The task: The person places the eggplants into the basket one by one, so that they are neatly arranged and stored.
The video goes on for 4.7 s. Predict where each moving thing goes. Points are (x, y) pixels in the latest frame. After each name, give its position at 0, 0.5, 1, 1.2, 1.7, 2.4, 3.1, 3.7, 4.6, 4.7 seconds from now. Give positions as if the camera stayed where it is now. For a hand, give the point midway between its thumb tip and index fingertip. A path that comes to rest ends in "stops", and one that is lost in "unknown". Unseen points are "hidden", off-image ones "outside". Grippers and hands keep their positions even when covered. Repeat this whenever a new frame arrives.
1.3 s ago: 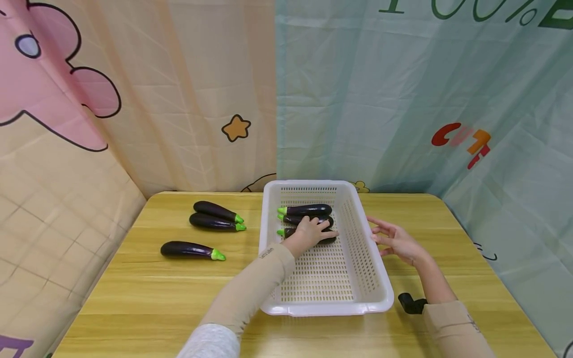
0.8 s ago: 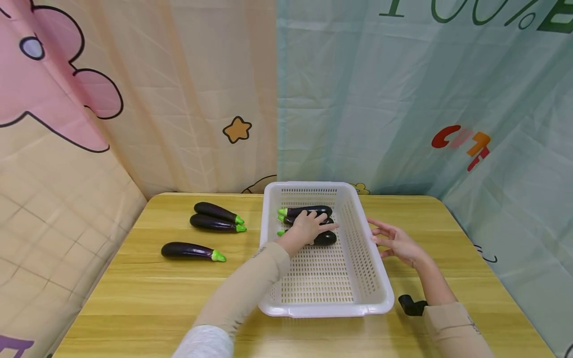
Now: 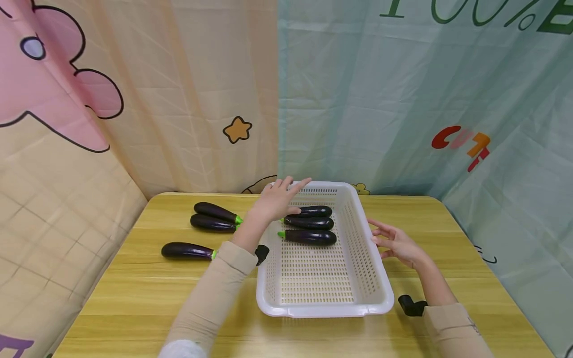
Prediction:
dark purple eggplant: (192, 252) (192, 252) (192, 252) (192, 252) (192, 252) (192, 252) (193, 252) (194, 252) (204, 220) (207, 216)
left hand: (305, 196) (267, 195) (214, 211) (192, 223) (163, 244) (166, 251) (172, 248) (173, 246) (187, 212) (191, 207)

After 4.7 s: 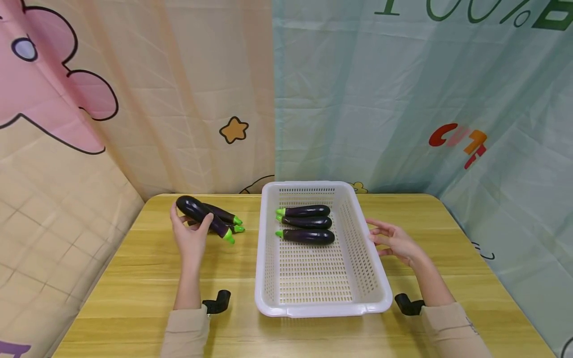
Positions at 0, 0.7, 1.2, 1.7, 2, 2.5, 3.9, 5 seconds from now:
dark purple eggplant: (204, 217) (234, 195) (276, 195) (303, 212) (306, 224) (308, 240) (306, 249) (307, 251)
left hand: (188, 208) (227, 185) (279, 189) (315, 210) (320, 225) (325, 241) (319, 253) (297, 231)

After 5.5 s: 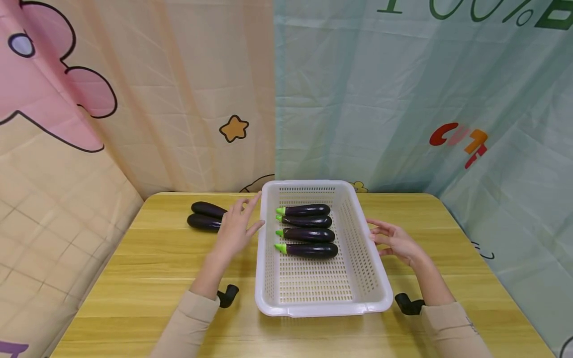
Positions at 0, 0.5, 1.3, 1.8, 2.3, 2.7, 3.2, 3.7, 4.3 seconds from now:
left hand: (260, 207) (208, 202) (185, 219) (187, 221) (188, 220) (190, 218) (194, 218) (194, 219) (191, 221)

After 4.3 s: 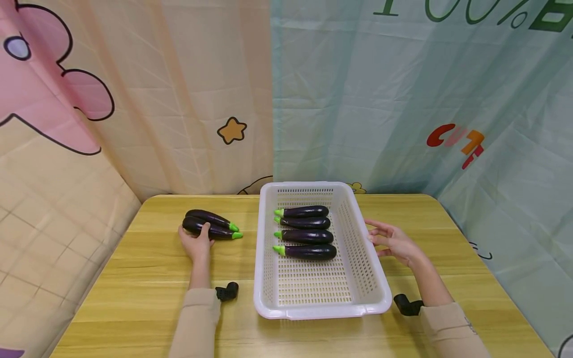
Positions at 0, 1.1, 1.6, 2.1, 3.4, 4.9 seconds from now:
dark purple eggplant: (211, 231) (209, 203) (227, 192) (262, 194) (307, 246) (309, 265)
left hand: (189, 224) (189, 195) (213, 180) (260, 180) (326, 250) (329, 268)

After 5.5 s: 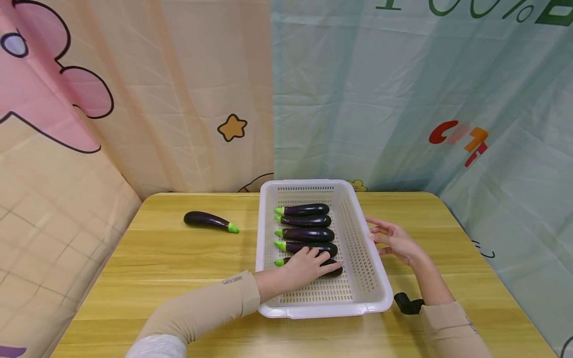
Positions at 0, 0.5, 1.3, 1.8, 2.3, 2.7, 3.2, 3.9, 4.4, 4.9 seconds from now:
left hand: (329, 269) (330, 269) (326, 260) (291, 225) (236, 201) (207, 198) (192, 208) (190, 215) stops

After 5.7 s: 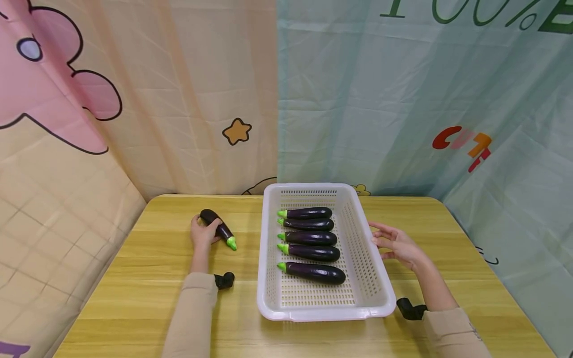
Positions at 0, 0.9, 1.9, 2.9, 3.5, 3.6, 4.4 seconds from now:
dark purple eggplant: (218, 228) (223, 229) (224, 214) (257, 206) (293, 227) (301, 232) (317, 269)
left hand: (204, 218) (211, 218) (211, 202) (252, 192) (298, 221) (306, 228) (331, 279)

